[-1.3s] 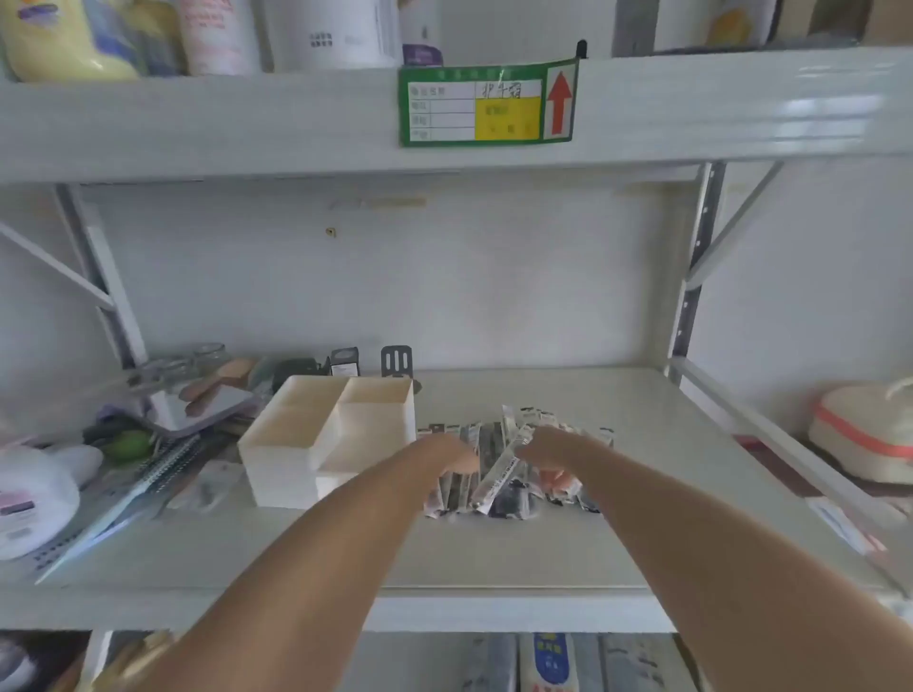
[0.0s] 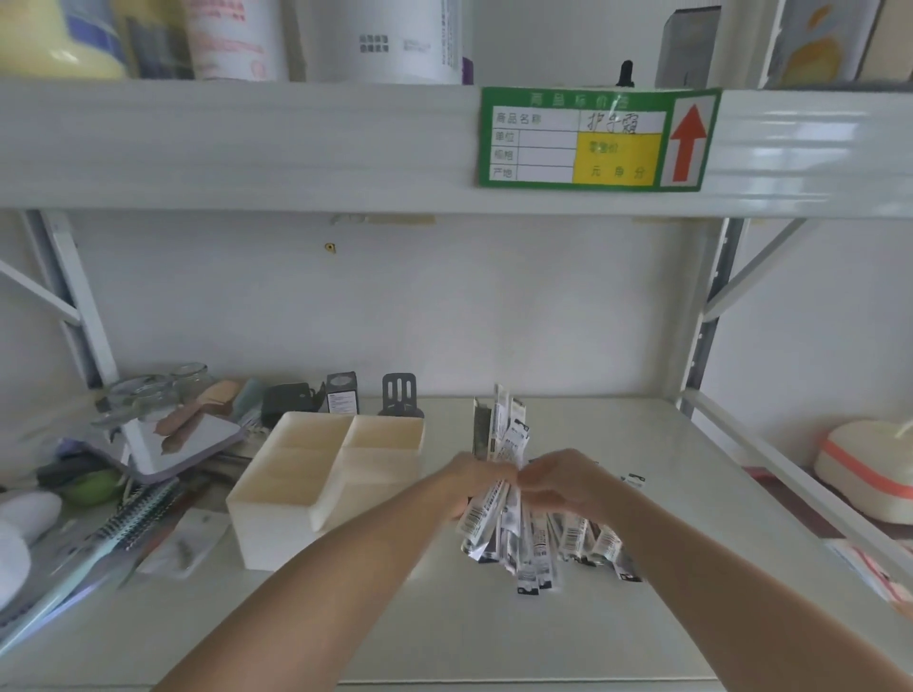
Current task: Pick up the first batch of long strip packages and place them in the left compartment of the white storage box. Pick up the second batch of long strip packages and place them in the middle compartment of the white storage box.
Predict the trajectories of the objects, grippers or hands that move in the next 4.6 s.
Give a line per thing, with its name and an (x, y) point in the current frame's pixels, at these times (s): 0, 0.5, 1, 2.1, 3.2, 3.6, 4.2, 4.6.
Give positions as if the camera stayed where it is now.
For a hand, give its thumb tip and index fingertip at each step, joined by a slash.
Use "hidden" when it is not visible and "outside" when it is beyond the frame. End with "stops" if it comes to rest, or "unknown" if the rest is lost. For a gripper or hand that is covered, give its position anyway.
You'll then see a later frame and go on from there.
bundle of long strip packages: (502, 488) (375, 346) (284, 354) (298, 359) (306, 409) stops
bundle of long strip packages: (585, 538) (585, 538) (585, 538) (585, 538) (585, 538) (585, 538) (582, 509) (556, 476)
left hand: (523, 480)/(495, 476) (401, 351)/(400, 347) (313, 362)/(301, 375) (321, 381)/(314, 354) (368, 261)/(372, 265) (540, 460)/(508, 463) (603, 474)/(570, 499) (575, 466)/(548, 471)
right hand: (518, 488)/(512, 485) (402, 364)/(397, 354) (318, 374)/(318, 368) (329, 389)/(327, 374) (545, 414)/(545, 421) (634, 496)/(641, 511) (598, 511)/(585, 508) (570, 492)/(569, 501)

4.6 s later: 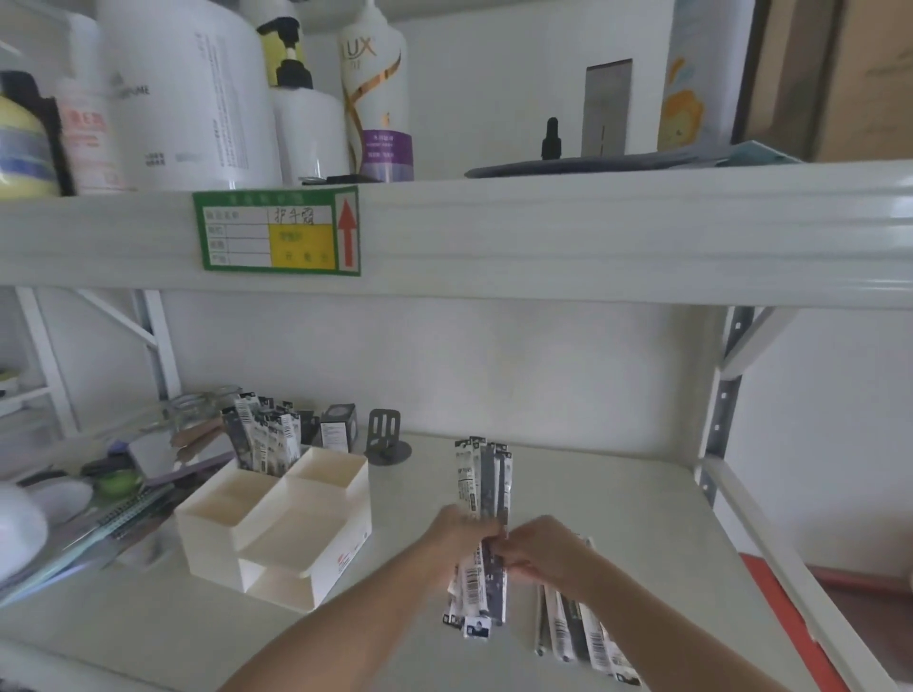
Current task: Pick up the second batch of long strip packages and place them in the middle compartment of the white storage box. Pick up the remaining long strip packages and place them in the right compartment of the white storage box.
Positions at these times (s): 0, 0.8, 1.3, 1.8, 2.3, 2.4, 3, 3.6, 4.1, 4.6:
bundle of long strip packages: (481, 535) (321, 413) (336, 407) (321, 445) stops
small bundle of long strip packages: (582, 628) (582, 628) (582, 628) (582, 628) (582, 628) (582, 628) (561, 568) (435, 508) (430, 482) (260, 387)
left hand: (502, 527)/(485, 528) (349, 416)/(342, 439) (347, 452)/(348, 431) (323, 358)/(326, 324) (541, 527)/(518, 523) (549, 561)/(535, 561) (571, 584)/(567, 585) (421, 507)/(421, 510) (427, 482)/(431, 483) (271, 415)/(282, 389)
right hand: (491, 556)/(497, 565) (327, 462)/(341, 470) (340, 461)/(353, 446) (429, 497)/(443, 503) (612, 588)/(620, 603) (613, 589)/(620, 598) (549, 567)/(553, 567) (415, 505)/(416, 522) (417, 484)/(417, 496) (262, 387)/(236, 390)

